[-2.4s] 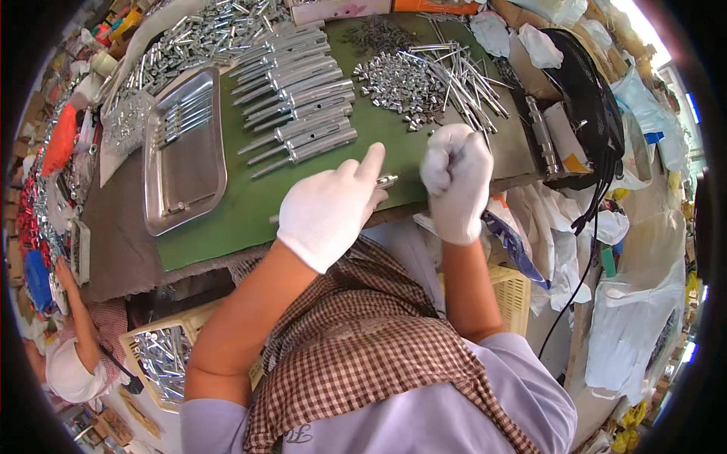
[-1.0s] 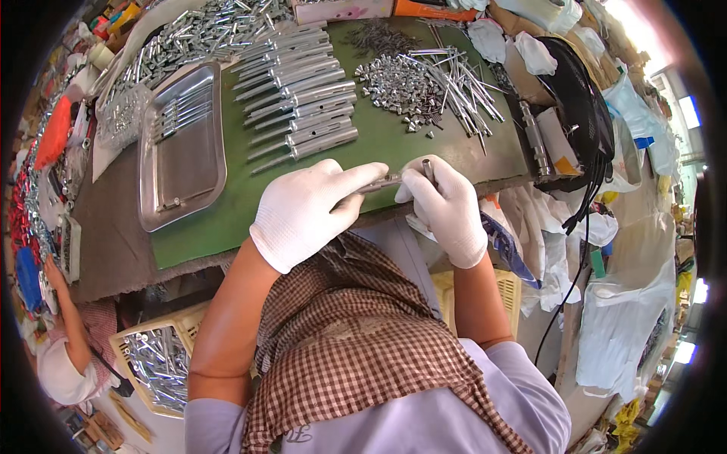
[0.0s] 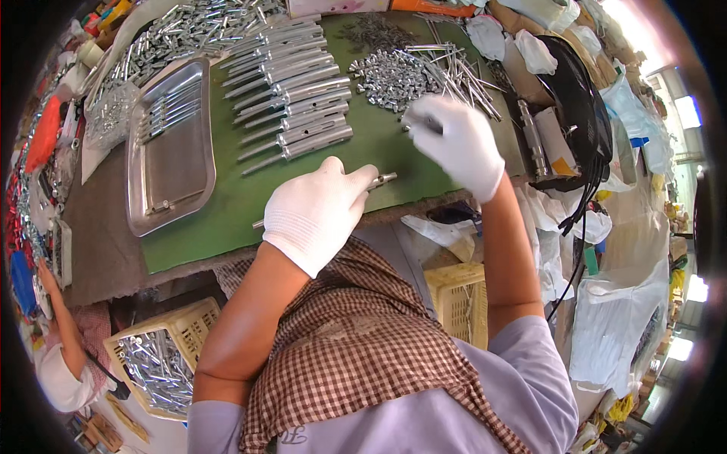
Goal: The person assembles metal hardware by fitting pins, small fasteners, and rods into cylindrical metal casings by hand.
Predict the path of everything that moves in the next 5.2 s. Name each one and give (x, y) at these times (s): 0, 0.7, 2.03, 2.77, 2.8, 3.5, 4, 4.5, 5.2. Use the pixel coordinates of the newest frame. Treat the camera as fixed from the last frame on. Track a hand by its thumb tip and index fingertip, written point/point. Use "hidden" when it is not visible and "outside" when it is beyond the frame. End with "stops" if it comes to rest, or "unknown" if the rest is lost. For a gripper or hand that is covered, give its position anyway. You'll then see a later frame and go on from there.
short metal punch tool: (429, 123) (433, 134) (431, 134) (436, 138) (443, 139) (430, 152) (419, 162) (422, 169) (387, 92)
cylindrical metal casing with rod: (307, 146) (307, 146) (307, 146) (307, 146) (307, 146) (312, 161) (340, 183) (341, 194) (339, 194)
left hand: (359, 192)/(362, 179) (358, 192)/(361, 180) (358, 195)/(369, 175) (373, 190)/(372, 159) (374, 192)/(377, 150) (338, 162)/(326, 150) (371, 193)/(368, 170) (355, 199)/(372, 177) (356, 193)/(366, 181)
right hand: (416, 128)/(411, 118) (425, 137)/(431, 130) (427, 124)/(405, 131) (454, 118)/(426, 151) (458, 117)/(425, 146) (492, 255)/(483, 250) (411, 166)/(384, 162) (404, 173)/(400, 191) (388, 99)/(387, 90)

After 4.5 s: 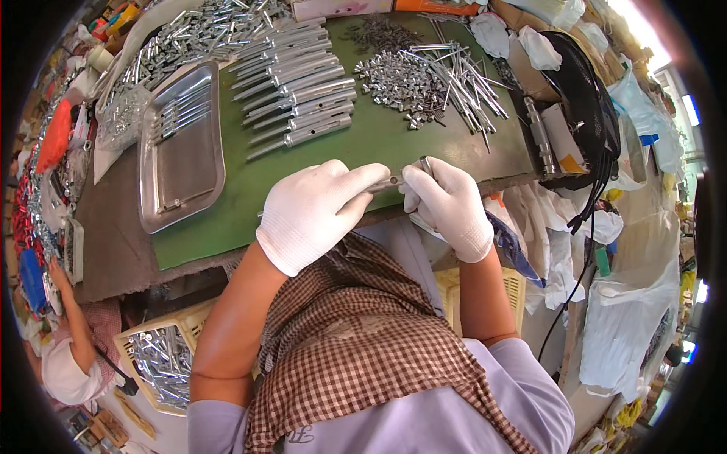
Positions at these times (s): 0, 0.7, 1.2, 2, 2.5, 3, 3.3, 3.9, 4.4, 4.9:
short metal punch tool: (427, 168) (392, 93) (401, 180) (422, 159) (398, 179) (434, 140) (442, 146) (423, 146) hidden hidden
cylindrical metal casing with rod: (346, 193) (345, 193) (346, 195) (348, 195) (344, 195) (343, 197) (344, 190) (344, 196) (417, 217) hidden
left hand: (362, 198)/(378, 176) (363, 192)/(373, 181) (364, 191)/(372, 180) (368, 191)/(377, 179) (364, 193)/(371, 181) (372, 196)/(379, 179) (375, 189)/(366, 183) (378, 190)/(368, 179) (410, 225)/(416, 157) (323, 253)/(328, 242)
right hand: (409, 172)/(406, 190) (393, 99)/(392, 91) (397, 181)/(396, 174) (413, 166)/(403, 157) (405, 181)/(396, 168) (447, 112)/(424, 151) (457, 120)/(436, 166) (420, 119)/(413, 157) (419, 197)/(410, 195) (516, 280)/(508, 286)

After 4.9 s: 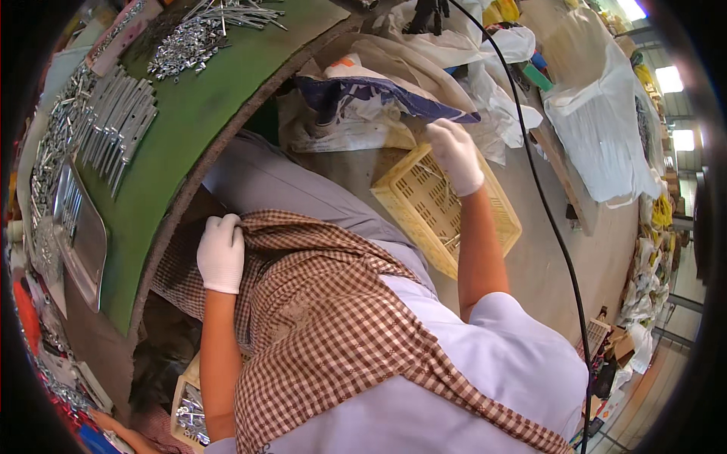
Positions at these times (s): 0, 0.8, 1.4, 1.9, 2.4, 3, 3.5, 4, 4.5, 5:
short metal punch tool: hidden (272, 59) (206, 50) (204, 42) (217, 39) (156, 131) (227, 52) (202, 93) (221, 87) (247, 52)
cylindrical metal casing with rod: (132, 148) (132, 148) (132, 148) (132, 148) (138, 151) (130, 201) (138, 210) (145, 166) (160, 155) (175, 161)
left hand: (235, 230)/(233, 218) (225, 262)/(213, 243) (164, 112)/(161, 90) (192, 68)/(187, 70) (160, 148)/(148, 145) (152, 191)/(136, 178) (162, 202)/(148, 191) (183, 152)/(168, 137) (181, 153)/(178, 127) (199, 150)/(201, 135)
right hand: (432, 126)/(429, 138) (254, 68)/(244, 65) (204, 59)/(211, 49) (203, 52)/(196, 47) (205, 50)/(196, 48) (156, 140)/(166, 122) (223, 57)/(231, 52) (191, 103)/(188, 120) (210, 111)/(210, 108) (234, 64)/(232, 57)

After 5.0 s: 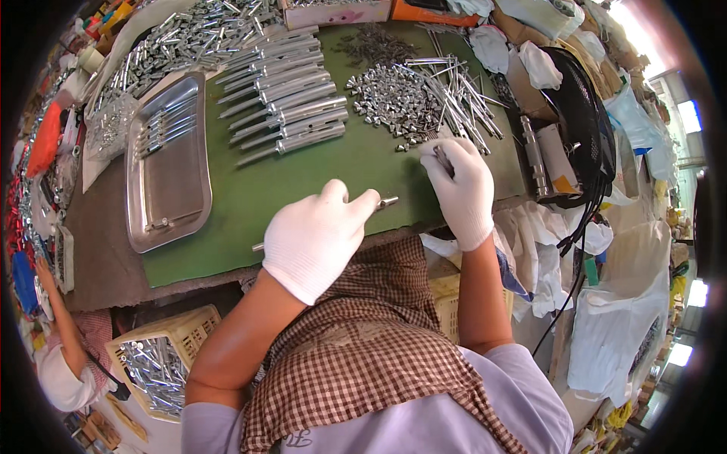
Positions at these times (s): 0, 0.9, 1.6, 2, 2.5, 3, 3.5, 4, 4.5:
short metal punch tool: (444, 161) (415, 207) (374, 100) (385, 122) (319, 82) (405, 125) (410, 144) (438, 198) (418, 202)
cylindrical metal casing with rod: (338, 220) (342, 221) (345, 219) (345, 217) (348, 216) (346, 213) (348, 218) (353, 226) (349, 225)
left hand: (356, 216)/(367, 206) (364, 216)/(373, 199) (364, 215)/(374, 203) (363, 214)/(374, 200) (369, 214)/(376, 198) (368, 210)/(375, 196) (370, 215)/(377, 199) (374, 219)/(378, 208) (369, 227)/(382, 203)
right hand: (426, 161)/(429, 151) (391, 206)/(399, 201) (366, 103)/(367, 96) (381, 126)/(380, 120) (309, 91)/(296, 84) (385, 131)/(382, 125) (407, 151)/(408, 143) (416, 204)/(418, 195) (405, 209)/(413, 200)

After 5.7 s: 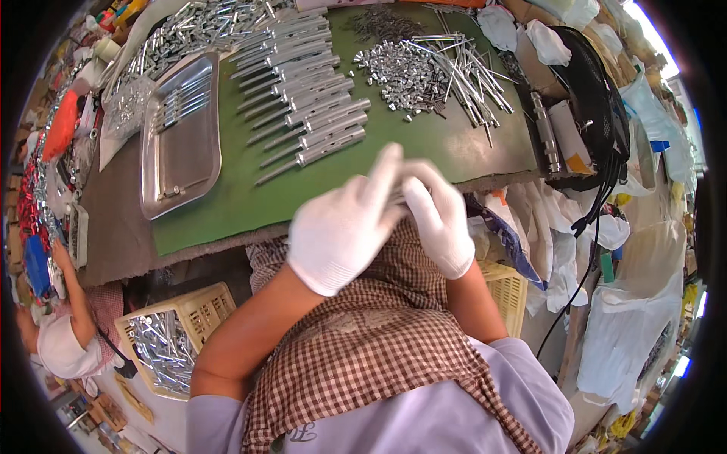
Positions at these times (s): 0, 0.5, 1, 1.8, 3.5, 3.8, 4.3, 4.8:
short metal punch tool: hidden hidden (412, 156) (422, 163) (415, 125) (414, 123) (417, 144) (408, 167)
cylindrical metal casing with rod: (392, 199) (486, 317) hidden hidden hidden hidden hidden hidden
cylindrical metal casing with rod: (318, 151) (324, 158) (334, 178) (337, 186) stops
left hand: (395, 214)/(388, 146) (335, 163)/(329, 151) (363, 184)/(362, 163) (352, 188)/(365, 168) (364, 187)/(368, 174) (364, 185)/(369, 172) stops
right hand: (407, 183)/(397, 174) (492, 271)/(488, 265) (403, 160)/(381, 153) (399, 172)/(395, 164) (413, 128)/(403, 116) (400, 131)/(404, 118) (408, 149)/(411, 139) (392, 175)/(401, 164)

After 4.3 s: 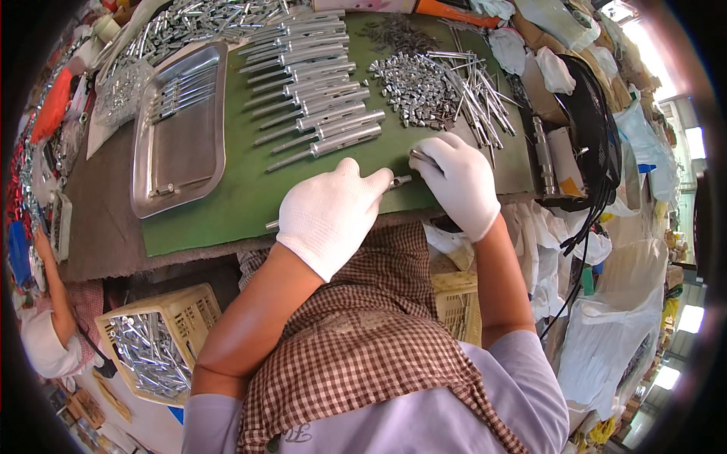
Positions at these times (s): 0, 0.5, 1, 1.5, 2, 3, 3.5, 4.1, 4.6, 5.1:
short metal punch tool: (425, 158) (416, 180) (412, 187) (401, 187) (454, 136) (480, 212) (487, 241) (423, 172) (448, 154) (423, 97)
cylindrical metal casing with rod: (351, 199) (347, 199) (344, 202) (343, 203) (348, 196) (437, 209) hidden hidden hidden hidden
cylindrical metal casing with rod: (332, 144) (332, 144) (332, 144) (332, 144) (332, 144) (332, 144) (340, 165) (339, 194) (350, 195) (348, 193)
left hand: (372, 195)/(376, 182) (373, 194)/(378, 179) (372, 197)/(380, 178) (371, 200)/(380, 179) (369, 197)/(382, 177) (416, 220)/(426, 170) (363, 168)/(353, 156) (369, 209)/(370, 178) (363, 198)/(380, 181) (368, 192)/(376, 183)
right hand: (416, 162)/(420, 152) (399, 187)/(409, 177) (408, 188)/(405, 180) (403, 190)/(408, 177) (477, 113)/(444, 150) (463, 198)/(458, 194) (482, 245)/(469, 237) (417, 172)/(395, 178) (429, 153)/(430, 157) (424, 104)/(425, 96)

